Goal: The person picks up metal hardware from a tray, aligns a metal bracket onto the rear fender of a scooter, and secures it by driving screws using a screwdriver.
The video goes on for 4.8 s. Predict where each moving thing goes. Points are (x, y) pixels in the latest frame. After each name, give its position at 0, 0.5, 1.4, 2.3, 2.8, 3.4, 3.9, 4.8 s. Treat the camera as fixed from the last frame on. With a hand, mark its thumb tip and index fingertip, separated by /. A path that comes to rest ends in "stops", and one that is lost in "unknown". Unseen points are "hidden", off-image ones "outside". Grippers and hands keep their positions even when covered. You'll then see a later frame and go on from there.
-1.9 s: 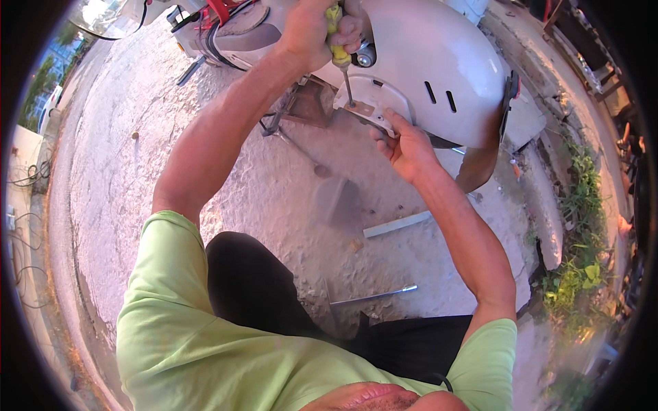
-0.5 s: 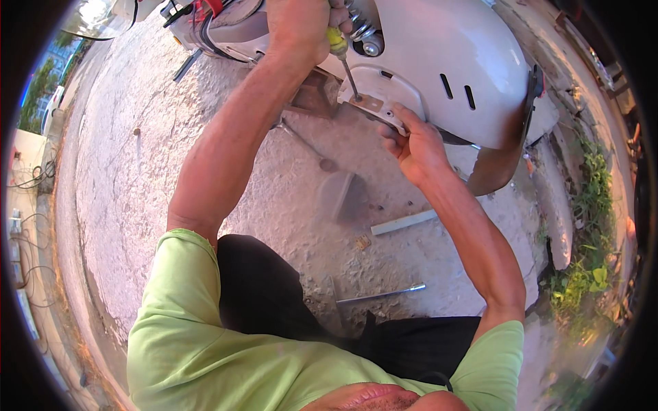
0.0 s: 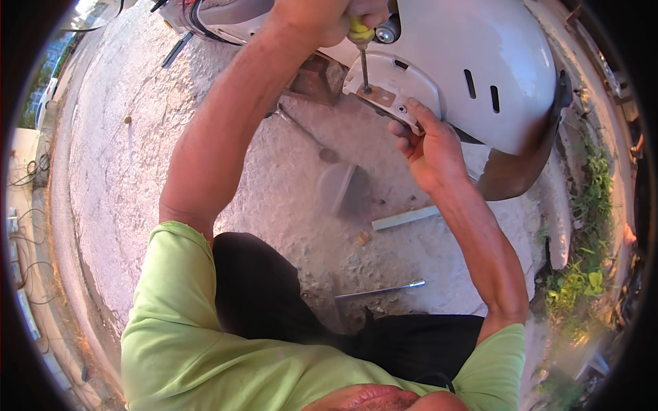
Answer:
yellow-handled screwdriver: (361, 39) (364, 35) (359, 39) (352, 44) (339, 35) (342, 45) (358, 124) (367, 143)
left hand: outside outside outside outside outside (391, 50)/(388, 47) (369, 135)/(381, 93) (381, 148)/(390, 115)
right hand: (411, 101)/(404, 102) (410, 99)/(402, 100) (381, 91)/(368, 90) (385, 95)/(375, 88) (383, 92)/(372, 86) (439, 119)/(420, 114) (431, 112)/(415, 112) (431, 126)/(411, 123)

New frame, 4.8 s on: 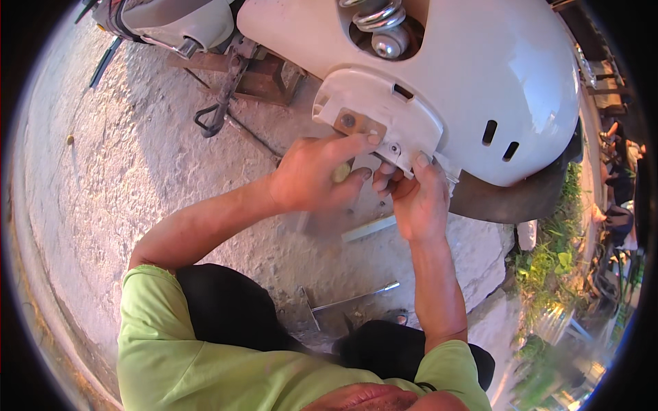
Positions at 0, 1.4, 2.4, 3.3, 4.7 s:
yellow-handled screwdriver: (340, 173) (336, 157) (339, 161) (324, 178) (293, 215)
small metal screw: hidden hidden (343, 204) (349, 193) (345, 183)
left hand: (357, 176)/(369, 138) (345, 166)/(359, 106) (351, 168)/(365, 107) (338, 188)/(352, 156) (338, 184)/(339, 178)
right hand: (421, 156)/(394, 146) (374, 178)/(370, 179) (339, 208)/(344, 199) (355, 190)/(354, 190) (354, 173)/(356, 174)

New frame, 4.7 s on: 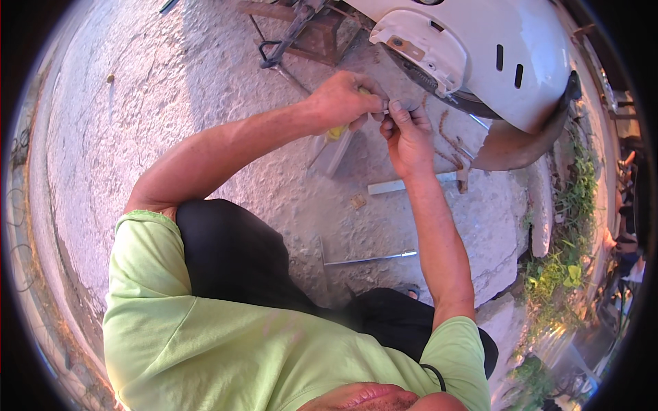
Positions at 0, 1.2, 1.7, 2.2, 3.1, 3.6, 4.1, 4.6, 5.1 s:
yellow-handled screwdriver: (334, 133) (342, 126) (340, 108) (344, 58) (353, 59) (395, 38) (405, 41) (401, 37) (406, 40)
small metal screw: (386, 111) (396, 102) (404, 85) hidden hidden hidden hidden hidden hidden
left hand: (380, 107)/(380, 108) (396, 102)/(390, 97) (399, 81)/(396, 80) (427, 63)/(415, 49) (419, 54)/(412, 52) (419, 59)/(408, 49) (412, 53)/(415, 47) (414, 56)/(411, 43) (416, 60)/(414, 46)
right hand: (395, 102)/(395, 107) (406, 97)/(402, 98) (408, 100)/(406, 92) (423, 98)/(416, 92) (440, 77)/(425, 76) (438, 76)/(422, 75) stops

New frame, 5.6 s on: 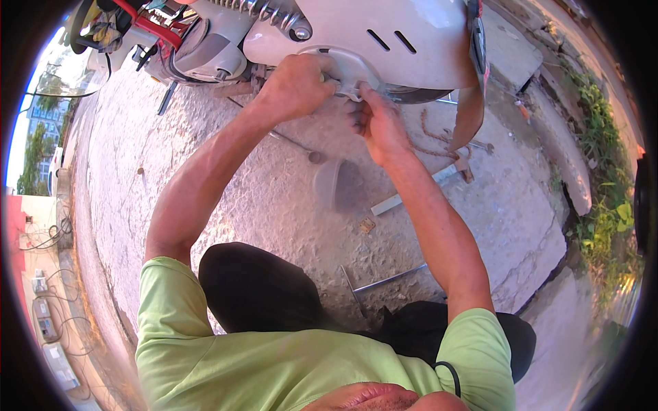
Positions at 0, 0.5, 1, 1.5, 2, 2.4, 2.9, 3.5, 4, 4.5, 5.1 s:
yellow-handled screwdriver: (321, 77) hidden hidden hidden (290, 59) (288, 32) (296, 31) (307, 29) (306, 28) (315, 26) (308, 24)
left hand: (334, 83)/(332, 75) (339, 82)/(333, 75) (333, 82)/(328, 76) (346, 84)/(337, 75) outside outside outside outside outside outside (323, 6)/outside
right hand: (363, 86)/(350, 90) (362, 86)/(349, 90) (363, 87)/(352, 94) (378, 84)/(365, 86) (372, 87)/(360, 96) (370, 86)/(356, 97) (365, 90)/(355, 98) (366, 88)/(353, 100) (366, 89)/(355, 98) (364, 89)/(368, 113) outside

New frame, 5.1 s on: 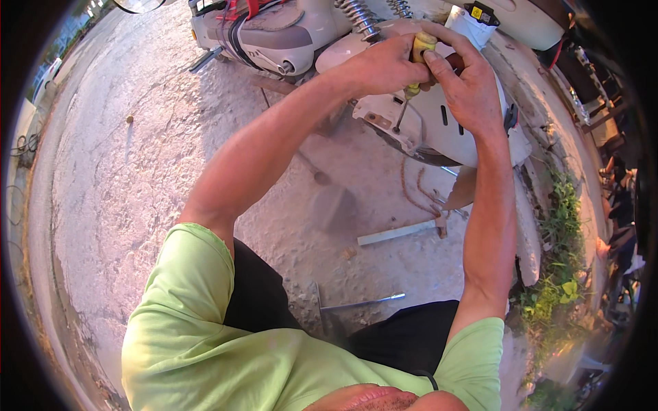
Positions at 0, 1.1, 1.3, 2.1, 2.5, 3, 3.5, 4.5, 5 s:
yellow-handled screwdriver: (414, 82) (419, 84) (418, 82) (417, 88) (416, 88) (417, 89) (417, 87) (414, 90) (420, 95)
left hand: (430, 76)/(433, 70) (436, 97)/(432, 92) (439, 96)/(434, 94) (434, 106)/(426, 106) (433, 105)/(427, 106) (433, 105)/(425, 102) (433, 103)/(428, 97) (425, 110)/(424, 101) (432, 117)/(421, 108)
right hand: (426, 58)/(426, 35) (436, 61)/(443, 42) (422, 52)/(425, 32) (425, 45)/(432, 31) (423, 41)/(433, 16) (423, 49)/(430, 34) (433, 52)/(441, 37) (428, 65)/(429, 34) (436, 65)/(441, 44)

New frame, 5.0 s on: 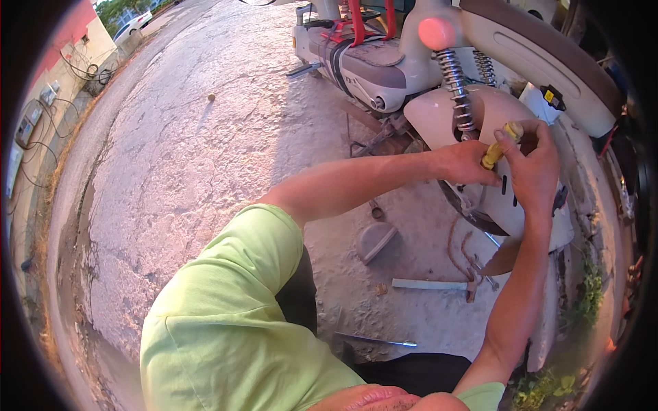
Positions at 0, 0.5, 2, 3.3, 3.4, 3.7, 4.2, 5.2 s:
yellow-handled screwdriver: (488, 161) (486, 157) (490, 145) (474, 153) stops
left hand: (493, 184)/(486, 174) (495, 181)/(490, 169) (521, 117)/(518, 106) (500, 91)/(499, 108) (499, 94)/(498, 110) (510, 104)/(499, 116) (508, 101)/(503, 120) (501, 103)/(497, 122)
right hand: (507, 137)/(515, 119) (498, 127)/(513, 117) (473, 139)/(489, 134) (458, 207)/(465, 193) stops

